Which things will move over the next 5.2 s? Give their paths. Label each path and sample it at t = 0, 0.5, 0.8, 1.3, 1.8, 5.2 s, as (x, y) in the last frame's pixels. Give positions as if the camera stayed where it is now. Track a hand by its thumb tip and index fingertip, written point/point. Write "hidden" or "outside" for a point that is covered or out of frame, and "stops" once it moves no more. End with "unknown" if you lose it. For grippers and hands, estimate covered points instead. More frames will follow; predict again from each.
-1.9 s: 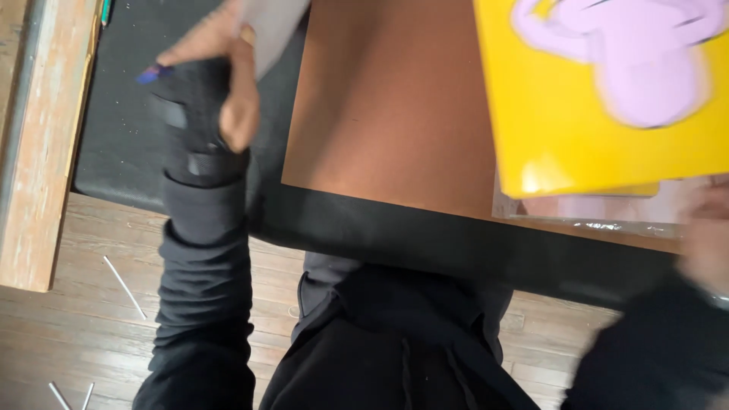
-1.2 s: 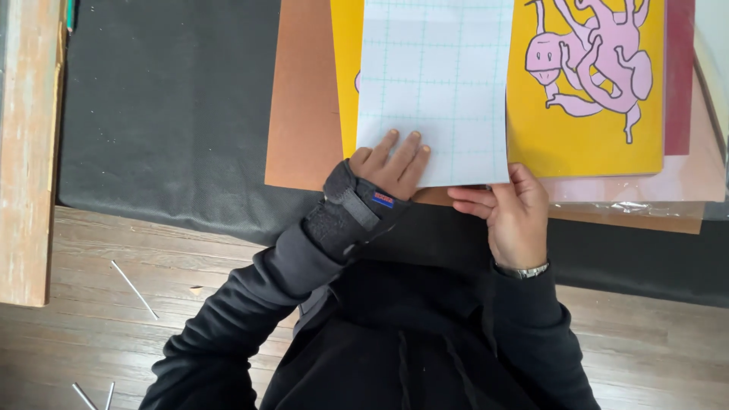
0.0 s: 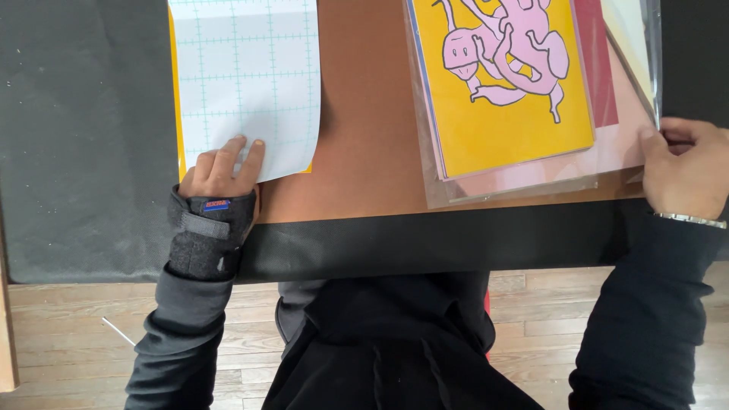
curled white grid-lined sheet: (246, 74) (249, 73) (250, 73) (250, 73) (251, 72) (100, 45)
clear plastic sleeve with stack of prints: (533, 80) (531, 81) (532, 82) (531, 84) (533, 82) (454, 98)
left hand: (246, 172)/(258, 143) (244, 175)/(259, 143) (246, 176)/(257, 142) (249, 182)/(256, 142) (250, 185)/(256, 142) (187, 197)/(169, 145)
right hand: (656, 135)/(677, 130) (650, 151)/(661, 151) (659, 151)/(682, 144) (657, 166)/(664, 175) (661, 169)/(666, 176) unknown

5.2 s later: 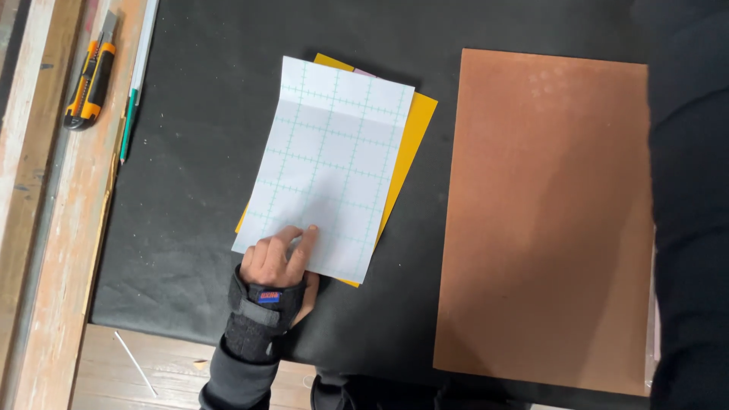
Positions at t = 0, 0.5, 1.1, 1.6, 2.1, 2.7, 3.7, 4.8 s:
yellow print of a pink figure with wrapped arms: (342, 171) (342, 171) (342, 171) (342, 171) (356, 194) (373, 193) (379, 205) (375, 207)
curled white grid-lined sheet: (327, 169) (329, 167) (312, 199) (251, 236) (199, 255) (199, 255) (218, 231) (291, 219)
white board with grid-lined backing: hidden hidden (531, 230) (513, 360) stops
left hand: (304, 274)/(310, 228) (308, 282)/(312, 234) (306, 292)/(315, 249) (234, 280)/(238, 268) (281, 360)/(283, 337) (285, 355)/(286, 336) (227, 312)/(225, 277) (244, 322)/(235, 298)

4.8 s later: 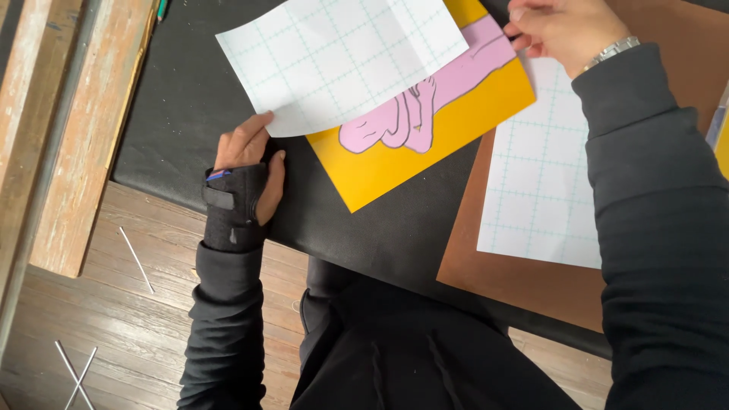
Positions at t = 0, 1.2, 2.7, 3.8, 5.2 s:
yellow print of a pink figure with wrapped arms: (412, 97) (654, 155) (512, 225) (492, 190) (390, 153)
curled white grid-lined sheet: (342, 59) (349, 42) (429, 28) stops
white board with grid-lined backing: (549, 159) (549, 159) (462, 281) (465, 216) (350, 186)
left hand: (277, 156)/(274, 128) (334, 167)/(335, 147) (374, 246)/(381, 217) (392, 310)/(388, 284) (328, 265)/(333, 259)
right hand: (517, 10)/(511, 16) outside (614, 287)/(622, 260) (581, 141)/(584, 128) unknown

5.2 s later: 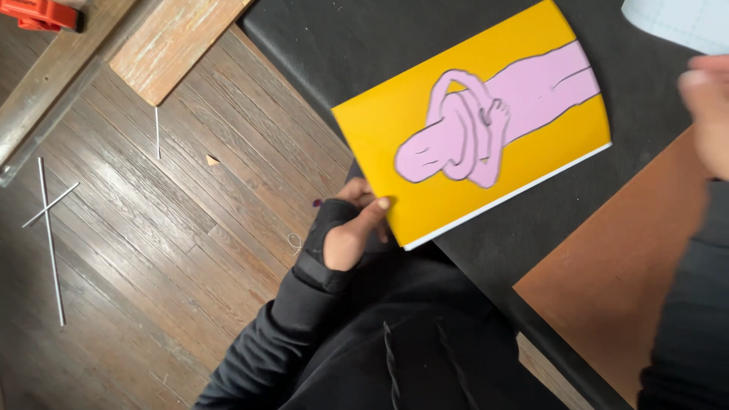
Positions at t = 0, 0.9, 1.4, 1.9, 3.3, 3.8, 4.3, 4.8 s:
yellow print of a pink figure with wrapped arms: (478, 125) (520, 123) (517, 120) (523, 102) (502, 105) (540, 106) (566, 140) (555, 140)
white board with grid-lined backing: (481, 132) (524, 128) hidden hidden (495, 111) (520, 116) (555, 143) (554, 143)
left hand: (384, 201)/(389, 198) (427, 228)/(426, 192) (427, 223)/(422, 190) (392, 171)/(389, 130) (407, 191)/(420, 163) (423, 193)/(432, 164) (425, 198)/(434, 162) (444, 218)/(446, 174)

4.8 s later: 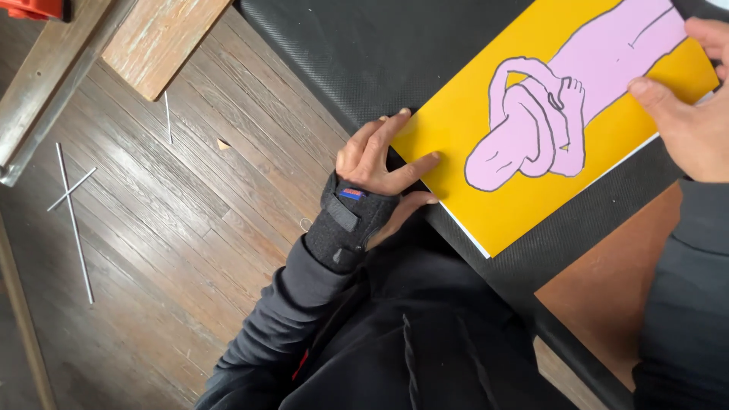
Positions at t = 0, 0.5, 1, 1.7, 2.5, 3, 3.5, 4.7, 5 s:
yellow print of a pink figure with wrapped arms: (552, 112) (546, 109) (542, 101) (538, 101) (537, 99) (538, 101) (532, 104) (553, 106) hidden
white board with grid-lined backing: (552, 115) (542, 106) (540, 103) (536, 98) hidden hidden hidden hidden (567, 14)
left hand: (434, 200)/(435, 153) (436, 198)/(433, 150) (437, 191)/(428, 145) (436, 186)/(430, 139) (437, 184)/(430, 135) (438, 187)/(429, 138) (427, 189)/(427, 152) (457, 183)/(456, 179) (389, 97)/(391, 89)
right hand: (642, 85)/(683, 38) (640, 84)/(678, 33) (632, 76)/(669, 39) (620, 83)/(658, 44) (618, 76)/(652, 37) (616, 77)/(648, 39) (611, 81)/(643, 43) (716, 34)/(688, 28) outside

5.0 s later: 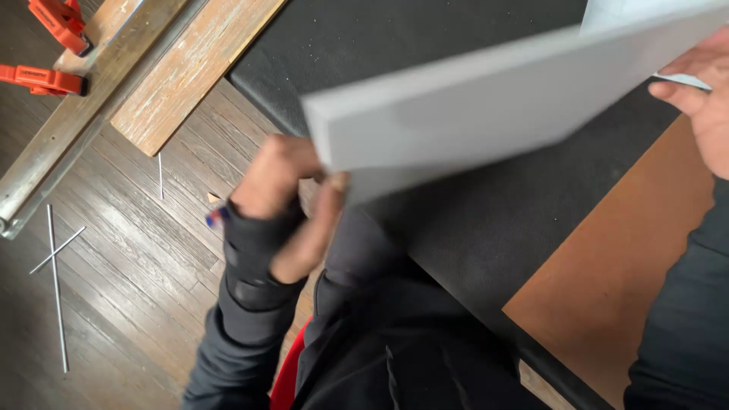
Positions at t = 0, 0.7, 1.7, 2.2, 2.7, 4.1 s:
white board with grid-lined backing: (501, 108) (426, 158) (424, 167) (444, 175) (451, 189) (454, 176)
left hand: (342, 193)/(342, 189) (357, 249)/(362, 235) (323, 237)/(321, 221) (325, 237)/(323, 226) (337, 250)/(335, 236) (330, 242)/(329, 230)
right hand: (713, 65)/(680, 59) (481, 69)/(478, 44) unknown

